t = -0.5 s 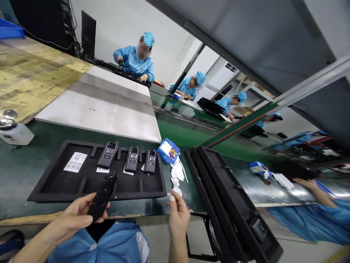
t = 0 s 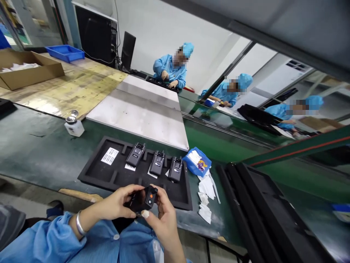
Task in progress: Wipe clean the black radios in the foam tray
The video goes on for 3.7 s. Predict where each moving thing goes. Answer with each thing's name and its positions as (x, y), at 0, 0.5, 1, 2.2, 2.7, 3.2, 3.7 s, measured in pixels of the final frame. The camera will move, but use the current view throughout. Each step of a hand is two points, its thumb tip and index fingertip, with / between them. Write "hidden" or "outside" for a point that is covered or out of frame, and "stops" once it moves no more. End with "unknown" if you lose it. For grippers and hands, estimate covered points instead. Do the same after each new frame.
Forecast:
black radio: (144, 199) (131, 201) (130, 199) (131, 186) (130, 189) (130, 188) (130, 183)
small white wiping cloth: (203, 199) (203, 199) (203, 196) (145, 199) (134, 197) (128, 198) (150, 192)
left hand: (135, 219)/(144, 189) (130, 212)/(136, 187) (130, 211)/(136, 185) (125, 200)/(130, 175) (120, 198)/(126, 175) (120, 197)/(128, 175) (124, 195)/(126, 170)
right hand: (145, 210)/(152, 188) (179, 203)/(182, 190) (205, 199)/(208, 196) (160, 208)/(144, 203) (144, 205)/(130, 200) (143, 207)/(128, 201) (158, 199)/(151, 192)

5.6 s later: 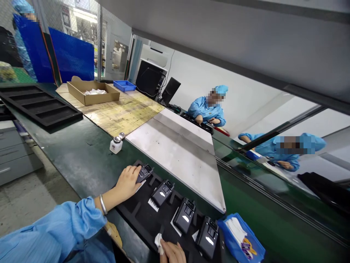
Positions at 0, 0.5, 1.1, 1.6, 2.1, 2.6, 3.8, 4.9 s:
small white wiping cloth: hidden (150, 177) (116, 139) (131, 140) (147, 164) (154, 171) (148, 164) (153, 168)
left hand: (140, 183)/(142, 169) (134, 197)/(137, 183) (135, 191)/(139, 185) (134, 196)/(138, 181) (132, 193)/(139, 180) (132, 194)/(140, 180) (131, 191)/(141, 179) (128, 193)/(141, 180)

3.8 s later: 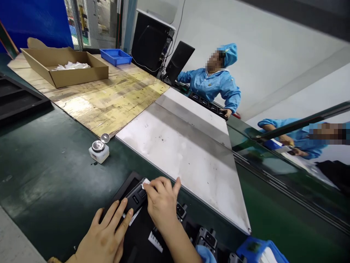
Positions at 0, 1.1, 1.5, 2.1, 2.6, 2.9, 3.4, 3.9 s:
small white wiping cloth: (145, 183) (153, 191) (145, 182) (130, 199) (136, 203) (128, 194) (131, 197) (141, 206)
left hand: (118, 231)/(135, 211) (115, 234)/(134, 212) (124, 235)/(135, 212) (123, 237)/(132, 212) (123, 239)/(132, 212) (123, 240)/(131, 213) (123, 239)/(132, 212) (121, 235)/(132, 212)
right hand: (152, 188)/(146, 186) (159, 193)/(152, 193) (149, 185)/(142, 184) (136, 206)/(130, 202) (138, 205)/(132, 203) (132, 199)/(125, 199) (136, 202)/(130, 200) (143, 209)/(136, 207)

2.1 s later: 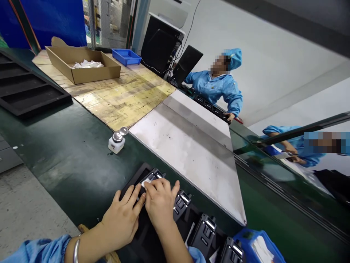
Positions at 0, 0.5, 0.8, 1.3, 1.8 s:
small white wiping cloth: (145, 183) (150, 187) (143, 180) (146, 181) (155, 189)

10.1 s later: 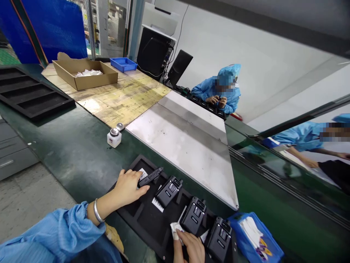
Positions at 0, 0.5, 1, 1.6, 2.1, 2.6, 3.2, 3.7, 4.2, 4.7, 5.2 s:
black radio: (150, 178) (148, 173) (147, 173) stops
small white wiping cloth: (176, 229) (176, 231) (176, 231) (176, 230) (179, 230) outside (219, 242) (177, 177) (177, 178) (175, 175) (210, 198)
left hand: (147, 185)/(144, 177) (143, 182)/(142, 171) (142, 183)/(141, 171) (142, 182)/(141, 171) (143, 180)/(138, 165) (144, 180)/(137, 164) (163, 219)/(172, 209) (159, 218)/(173, 206) (158, 215)/(171, 205) (159, 214)/(171, 204) (162, 215)/(172, 204)
right hand: (178, 235)/(177, 233) (178, 236)/(177, 233) (178, 237)/(178, 233) (178, 236)/(178, 233) (183, 239)/(180, 235) outside (223, 250)/(221, 243) (180, 179)/(175, 178) (181, 180)/(175, 180) (180, 178)/(174, 177) (215, 202)/(211, 201)

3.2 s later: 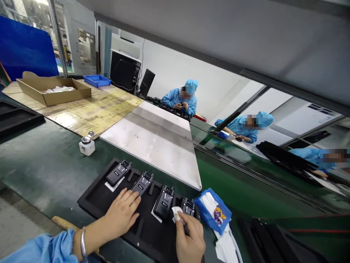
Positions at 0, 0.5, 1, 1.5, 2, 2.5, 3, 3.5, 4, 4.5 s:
small white wiping cloth: (177, 213) (146, 171) (147, 173) (144, 170) (172, 182) (168, 185) (170, 185) (200, 204) (199, 211) (205, 218)
left hand: (135, 209)/(142, 198) (133, 210)/(144, 196) (133, 208)/(144, 196) (133, 207)/(143, 196) (135, 207)/(144, 195) (167, 241)/(169, 215) (159, 230)/(169, 217) (181, 255)/(185, 228) outside/(191, 236) outside/(190, 236)
right hand: (179, 217)/(179, 214) (149, 172)/(145, 173) (150, 173)/(146, 174) (149, 171)/(144, 172) (175, 184)/(173, 184) (172, 187)/(166, 187) (175, 187)/(171, 188) (205, 206)/(200, 206) (207, 212)/(200, 213) (212, 220)/(206, 220)

